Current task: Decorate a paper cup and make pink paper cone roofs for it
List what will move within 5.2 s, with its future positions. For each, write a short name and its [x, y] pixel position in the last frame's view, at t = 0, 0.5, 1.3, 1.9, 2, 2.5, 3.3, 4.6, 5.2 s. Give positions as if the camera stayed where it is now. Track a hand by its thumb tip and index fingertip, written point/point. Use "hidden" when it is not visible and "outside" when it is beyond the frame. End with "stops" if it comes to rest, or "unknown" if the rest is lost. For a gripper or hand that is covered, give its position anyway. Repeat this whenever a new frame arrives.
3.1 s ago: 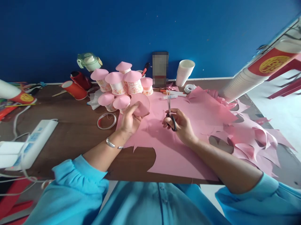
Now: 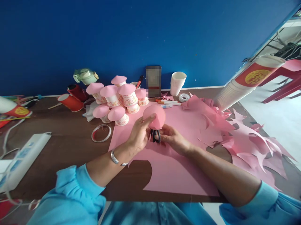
pink paper circle: [154, 117] [150, 116] [155, 118] [145, 111] [146, 111] [148, 113] [147, 112] [146, 112] [153, 121]
black-handled scissors: [155, 131] [169, 116] [170, 116] [167, 124] [165, 126] [164, 126] [164, 126] [164, 125] [173, 120]
left hand: [157, 113]/[156, 121] [153, 114]/[149, 120] [154, 119]/[148, 124] [145, 112]/[144, 115] [145, 112]/[145, 115] [147, 113]/[147, 117] [147, 113]/[146, 117] [145, 113]/[144, 116] [149, 119]/[150, 118]
right hand: [155, 137]/[153, 132] [162, 124]/[166, 117] [164, 122]/[167, 117] [162, 132]/[161, 127] [161, 135]/[160, 128] [161, 135]/[158, 128] [161, 135]/[159, 129] [165, 133]/[160, 127] [177, 123]/[176, 120]

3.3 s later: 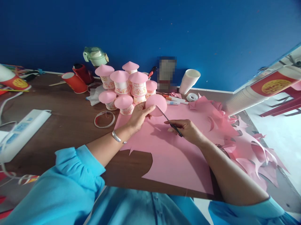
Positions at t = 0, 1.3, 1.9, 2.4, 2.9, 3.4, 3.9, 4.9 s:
pink paper circle: [156, 105] [155, 104] [165, 115] [170, 122] [161, 127] [159, 134] [160, 134] [158, 127]
black-handled scissors: [169, 122] [169, 121] [178, 117] [180, 123] [178, 119] stops
left hand: [156, 106]/[153, 110] [155, 105]/[151, 108] [159, 111]/[160, 110] [161, 114]/[165, 116] [156, 114]/[152, 119] [161, 128]/[154, 130] [164, 125]/[154, 129] [155, 121]/[148, 123]
right hand: [167, 129]/[164, 124] [170, 129]/[165, 122] [182, 121]/[181, 118] [181, 112]/[175, 119] [163, 126]/[167, 131] [159, 129]/[165, 133] [162, 130]/[162, 120] [176, 115]/[167, 120]

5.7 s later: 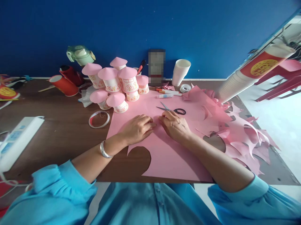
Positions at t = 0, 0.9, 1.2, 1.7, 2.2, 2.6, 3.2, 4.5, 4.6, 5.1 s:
pink paper circle: [157, 124] [151, 123] stops
white and blue glue stick: [165, 96] [159, 97] [154, 112] [167, 101] [160, 104] [152, 112] [151, 113] [157, 114] [155, 116] [153, 118]
clear glue stick cap: [158, 97] [153, 97] [144, 114] [141, 110] hidden hidden hidden [138, 106] stops
left hand: [154, 129]/[155, 127] [145, 112]/[143, 104] [149, 116]/[149, 111] [144, 111]/[145, 106] [150, 116]/[147, 104] [151, 116]/[148, 114] [151, 118]/[148, 113] [143, 120]/[145, 117] [142, 119]/[145, 117] [144, 120]/[145, 120]
right hand: [162, 119]/[161, 122] [160, 101]/[156, 95] [154, 114]/[153, 112] [170, 100]/[166, 100] [166, 102]/[163, 108] [159, 112]/[155, 112] [161, 106]/[159, 120] [150, 118]/[155, 117] [150, 118]/[154, 118] [149, 119]/[153, 120]

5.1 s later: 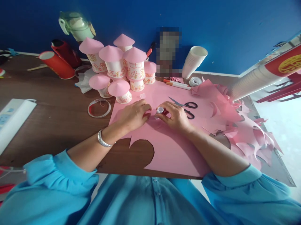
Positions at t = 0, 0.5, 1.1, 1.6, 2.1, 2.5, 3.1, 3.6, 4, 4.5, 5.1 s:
white and blue glue stick: [160, 111] [159, 111] [170, 103] [158, 112] [169, 104] [159, 111] [159, 112] [173, 102] [161, 113] [158, 112] [162, 111]
right hand: [155, 112]/[158, 113] [155, 113]/[159, 113] [163, 107]/[167, 108] [154, 115]/[158, 115] [162, 107]/[165, 108] [154, 113]/[158, 113] [156, 114]/[159, 115] [166, 105]/[169, 107] [160, 114]/[161, 115] [155, 114]/[156, 115] [160, 112]/[162, 113]

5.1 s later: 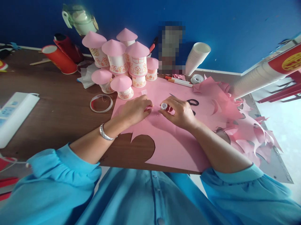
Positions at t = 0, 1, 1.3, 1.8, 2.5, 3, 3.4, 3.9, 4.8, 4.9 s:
white and blue glue stick: [164, 107] [160, 103] [160, 101] [161, 102] [162, 100] [162, 100] [167, 94] [162, 95] [157, 99] [156, 99]
left hand: [148, 108]/[150, 110] [162, 109]/[164, 99] [161, 106]/[162, 96] [161, 109]/[162, 95] [152, 102]/[164, 89] [150, 101]/[161, 86] [151, 102]/[163, 87] [146, 98]/[157, 81] [159, 103]/[156, 97] [159, 102]/[154, 99]
right hand: [162, 108]/[164, 109] [169, 98]/[163, 98] [169, 100]/[166, 97] [169, 100]/[165, 100] [169, 100]/[163, 101] [168, 102]/[163, 107] [174, 98]/[168, 104] [170, 98]/[165, 101] [165, 103]/[163, 102] [163, 104]/[163, 101]

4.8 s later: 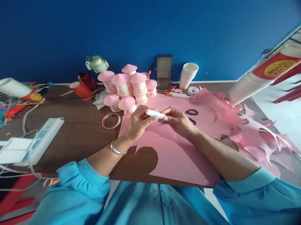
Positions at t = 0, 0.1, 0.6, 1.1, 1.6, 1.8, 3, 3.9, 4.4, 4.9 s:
pink paper circle: [159, 126] [159, 126] [159, 126] [159, 126] [159, 126] [159, 126] [159, 126] [157, 119] [155, 112] [153, 118]
white and blue glue stick: [156, 114] [155, 114] [165, 104] [167, 105] [165, 108] [162, 110] [171, 103] [172, 99] stops
clear glue stick cap: hidden hidden hidden [147, 107] [149, 108] [151, 108] [164, 104] [164, 98] stops
left hand: [158, 117]/[156, 112] [158, 116]/[154, 114] [155, 115]/[151, 108] [146, 112]/[148, 108] [152, 110]/[150, 104] [152, 110]/[150, 107] [156, 129]/[159, 115] [154, 121]/[151, 120] [151, 110]/[147, 118] unknown
right hand: [162, 117]/[162, 115] [162, 118]/[162, 115] [165, 111]/[168, 107] [168, 110]/[168, 107] [168, 108]/[165, 108] [165, 110]/[164, 110] [177, 105]/[172, 101] [168, 112]/[166, 111] [162, 115]/[163, 118] [160, 119]/[164, 122]

